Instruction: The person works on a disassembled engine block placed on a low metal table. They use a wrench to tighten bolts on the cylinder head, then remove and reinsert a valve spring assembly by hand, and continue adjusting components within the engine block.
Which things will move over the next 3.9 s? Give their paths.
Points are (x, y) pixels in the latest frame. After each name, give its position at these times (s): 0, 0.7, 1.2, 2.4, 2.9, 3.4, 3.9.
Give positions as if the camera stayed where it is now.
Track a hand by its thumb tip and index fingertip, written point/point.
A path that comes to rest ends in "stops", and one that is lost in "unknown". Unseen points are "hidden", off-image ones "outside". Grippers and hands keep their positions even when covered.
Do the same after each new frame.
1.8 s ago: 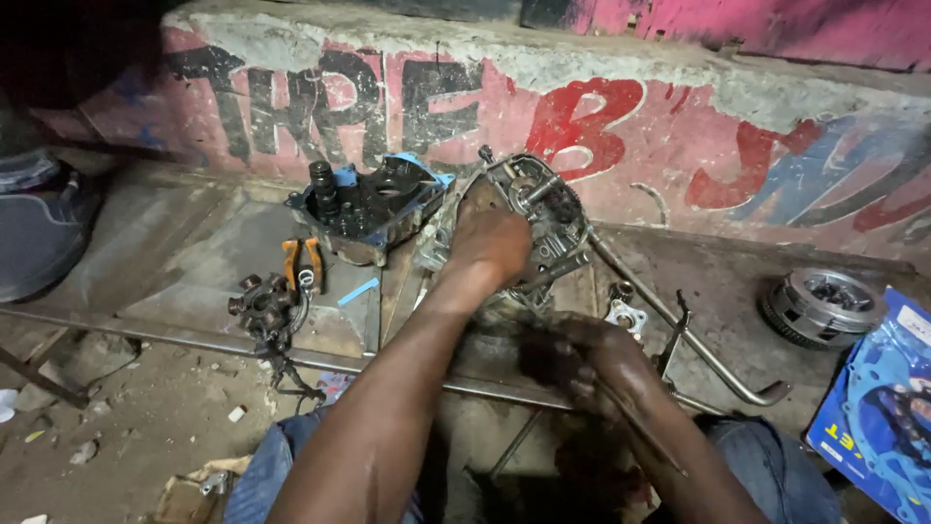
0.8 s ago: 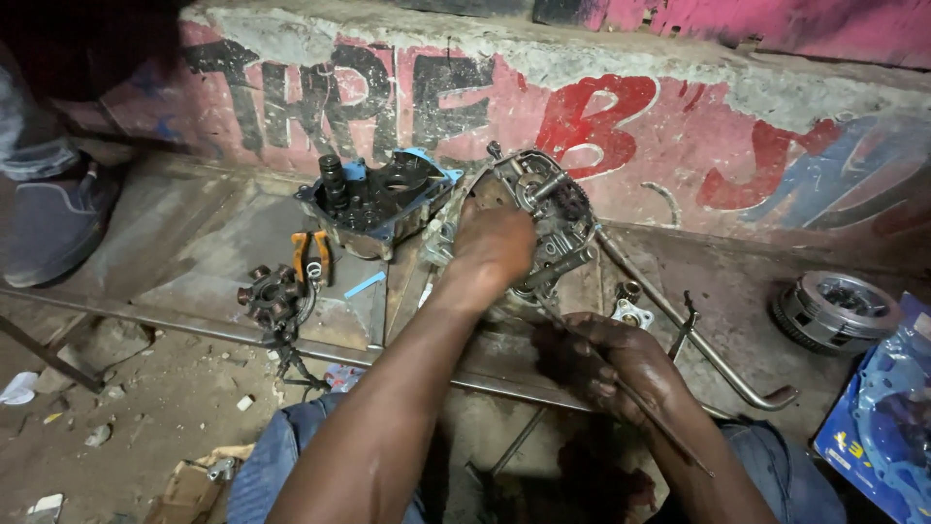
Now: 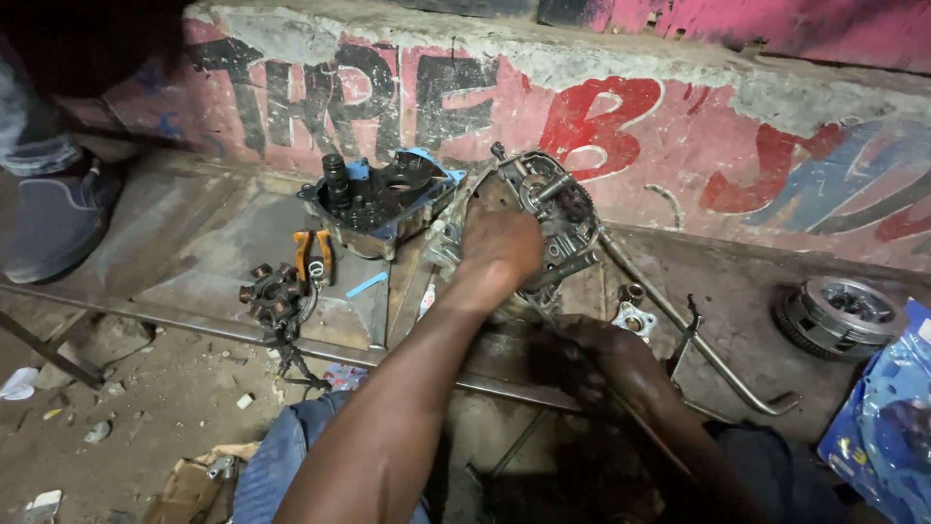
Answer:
long thin metal rod: (618, 393) (606, 373) (596, 361) (570, 285) (572, 284) hidden hidden
left hand: (522, 251)/(523, 270) (523, 242)/(521, 247) (528, 240)/(523, 248) (535, 239)/(522, 245) (525, 252)/(521, 259) (519, 257)/(515, 264) (519, 271)/(515, 269)
right hand: (561, 324)/(573, 352) (582, 308)/(597, 328) (552, 318)/(555, 295) (542, 295)/(563, 303) (555, 296)/(565, 297) (549, 300)/(565, 299) (543, 318)/(561, 299)

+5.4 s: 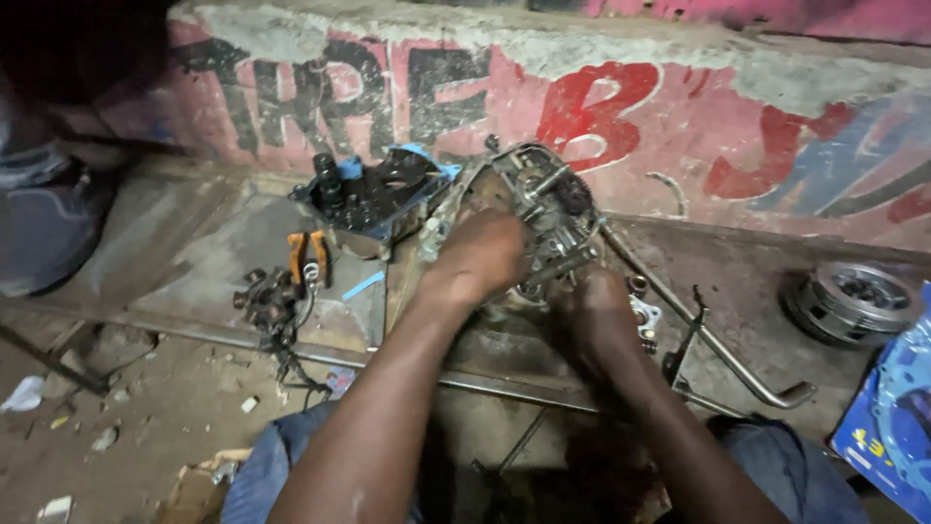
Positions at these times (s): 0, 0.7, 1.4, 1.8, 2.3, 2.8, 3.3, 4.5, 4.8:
long thin metal rod: hidden (569, 281) (570, 278) (571, 279) (576, 281) (575, 279) (566, 280) (641, 304) (680, 247)
left hand: (526, 262)/(517, 258) (519, 260)/(512, 262) (509, 237)/(512, 245) (514, 249)/(511, 251) (523, 254)/(513, 252) (519, 207)/(529, 165) (525, 234)/(538, 223) (611, 233)/(621, 213) (661, 285)/(662, 206)
right hand: (550, 293)/(555, 291) (539, 293)/(558, 306) (549, 288)/(565, 293) (548, 287)/(563, 293) (552, 286)/(555, 286) (546, 282)/(544, 285) (535, 283)/(538, 289) (700, 202)/(667, 227) (746, 158)/(686, 184)

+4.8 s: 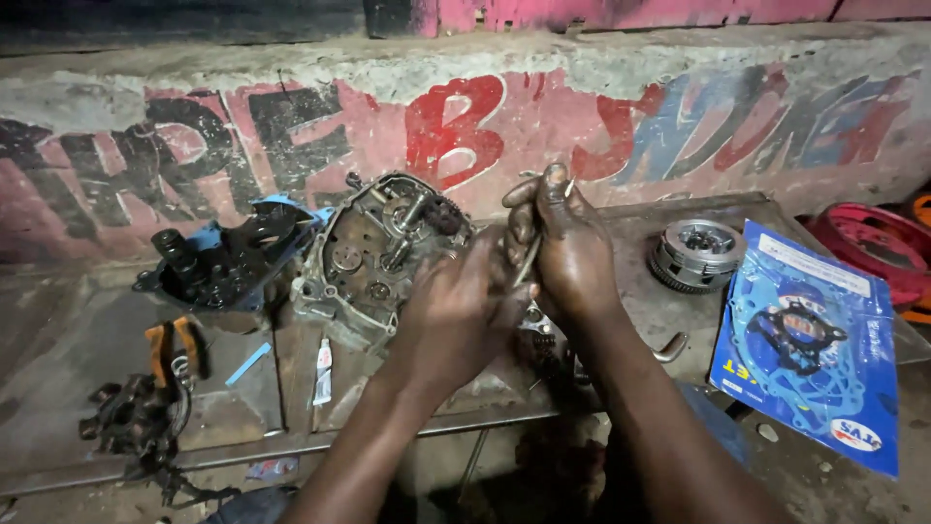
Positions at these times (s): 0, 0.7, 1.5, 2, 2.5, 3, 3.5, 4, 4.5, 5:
long thin metal rod: (529, 259) (467, 218) (373, 212) (378, 212) (377, 220) (380, 223) (380, 242) (409, 246) stops
left hand: (525, 297)/(503, 226) (470, 236)/(487, 231) (372, 237)/(385, 263) (374, 235)/(389, 241) (376, 240)/(386, 249) (377, 238)/(383, 247) (390, 263)/(389, 263) (398, 290)/(398, 283) stops
right hand: (559, 168)/(520, 200) (541, 305)/(538, 301) (490, 273)/(487, 235) (438, 314)/(430, 270) (418, 313)/(411, 295) (417, 324)/(407, 306) (408, 331)/(414, 311) (423, 328)/(430, 316) (441, 322)/(454, 314) (438, 323)/(431, 293)

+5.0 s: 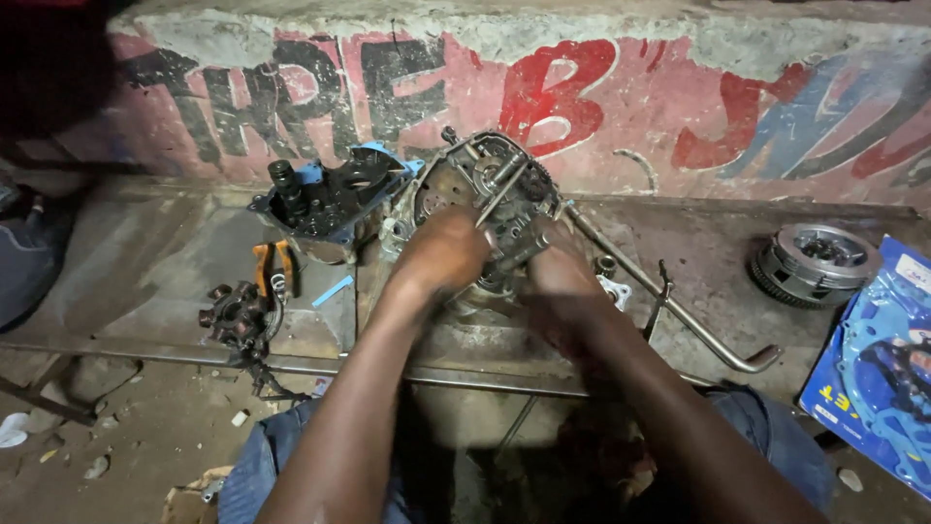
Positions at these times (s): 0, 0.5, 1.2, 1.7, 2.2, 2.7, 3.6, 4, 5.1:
long thin metal rod: (492, 204) (489, 204) (490, 204) (488, 206) (510, 219) (482, 207) (483, 208) (487, 208) (475, 217)
left hand: (481, 247)/(476, 241) (483, 235)/(481, 240) (481, 239)/(485, 237) (479, 240)/(485, 236) (504, 249)/(507, 245) (472, 239)/(479, 231) (475, 238)/(479, 231) (478, 240)/(479, 241) (470, 246)/(474, 240)
right hand: (514, 282)/(513, 253) (517, 281)/(523, 264) (491, 279)/(492, 261) (514, 279)/(518, 239) (617, 215)/(611, 186) (519, 285)/(518, 262) (506, 280)/(531, 278) (516, 299)/(535, 292) (513, 263)/(518, 269)

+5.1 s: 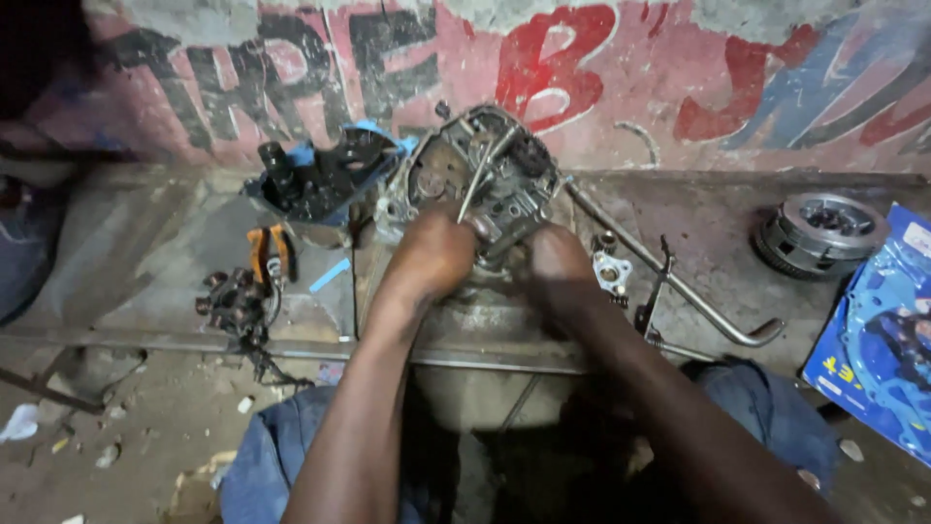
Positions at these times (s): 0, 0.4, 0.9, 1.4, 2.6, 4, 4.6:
long thin metal rod: (468, 198) (470, 198) (478, 200) (501, 189) (496, 172) (539, 142) (544, 147)
open engine crankcase: (473, 198) (473, 198) (475, 190) (472, 193) (464, 186) (481, 181) (481, 181)
metal coil spring: hidden hidden hidden hidden (502, 201) (559, 154) (558, 161)
left hand: (464, 229)/(469, 222) (477, 235)/(480, 231) (488, 227)/(488, 225) (506, 208)/(510, 206) (502, 199)/(509, 207) (561, 158)/(570, 157) (558, 182)/(564, 161)
right hand: (509, 244)/(514, 250) (505, 277)/(525, 271) (523, 246)/(534, 251) (531, 213)/(530, 203) (539, 221)/(538, 206) (569, 146)/(572, 146) (569, 157)/(567, 143)

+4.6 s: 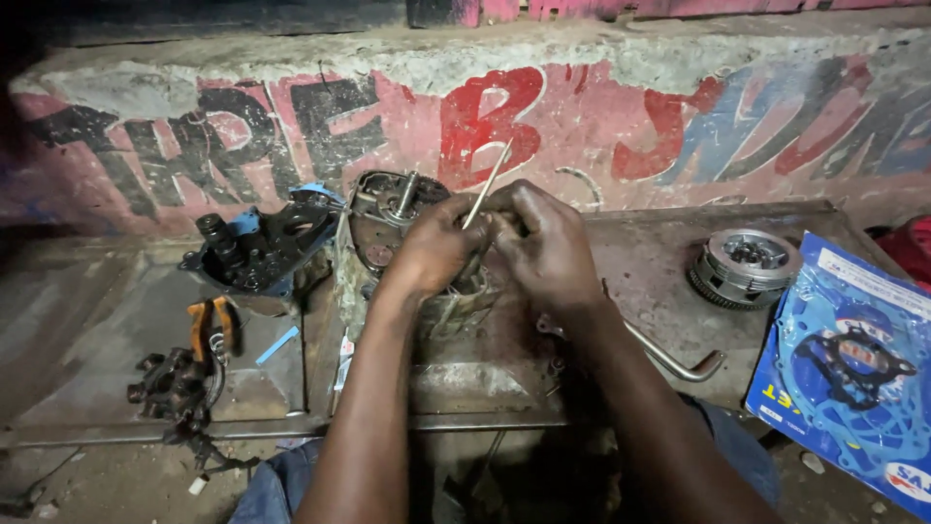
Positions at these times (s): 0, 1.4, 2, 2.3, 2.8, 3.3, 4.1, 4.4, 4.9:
long thin metal rod: (474, 211) (366, 242) (363, 243) (366, 239) (363, 237) (363, 235) (355, 242) (326, 234) (306, 217)
open engine crankcase: (415, 250) (402, 254) (400, 252) (404, 253) (399, 252) (398, 254) (402, 258) (391, 259) (382, 255)
metal coil spring: (487, 226) (349, 244) (347, 241) (347, 239) (345, 242) (344, 241) (339, 242) (313, 231) (296, 233)
left hand: (490, 244)/(495, 222) (378, 253)/(337, 235) (373, 248)/(328, 231) (373, 249)/(328, 230) (372, 256)/(330, 237) (377, 256)/(328, 237) (369, 253)/(329, 234) (340, 236)/(323, 222) (316, 221)/(302, 226)
right hand: (495, 223)/(491, 210) (485, 189)/(482, 188) (485, 187)/(491, 195) (478, 207)/(474, 202) (481, 177)/(490, 191) (479, 198)/(481, 186) (467, 228)/(473, 223) (443, 254)/(458, 242) (453, 259)/(445, 251)

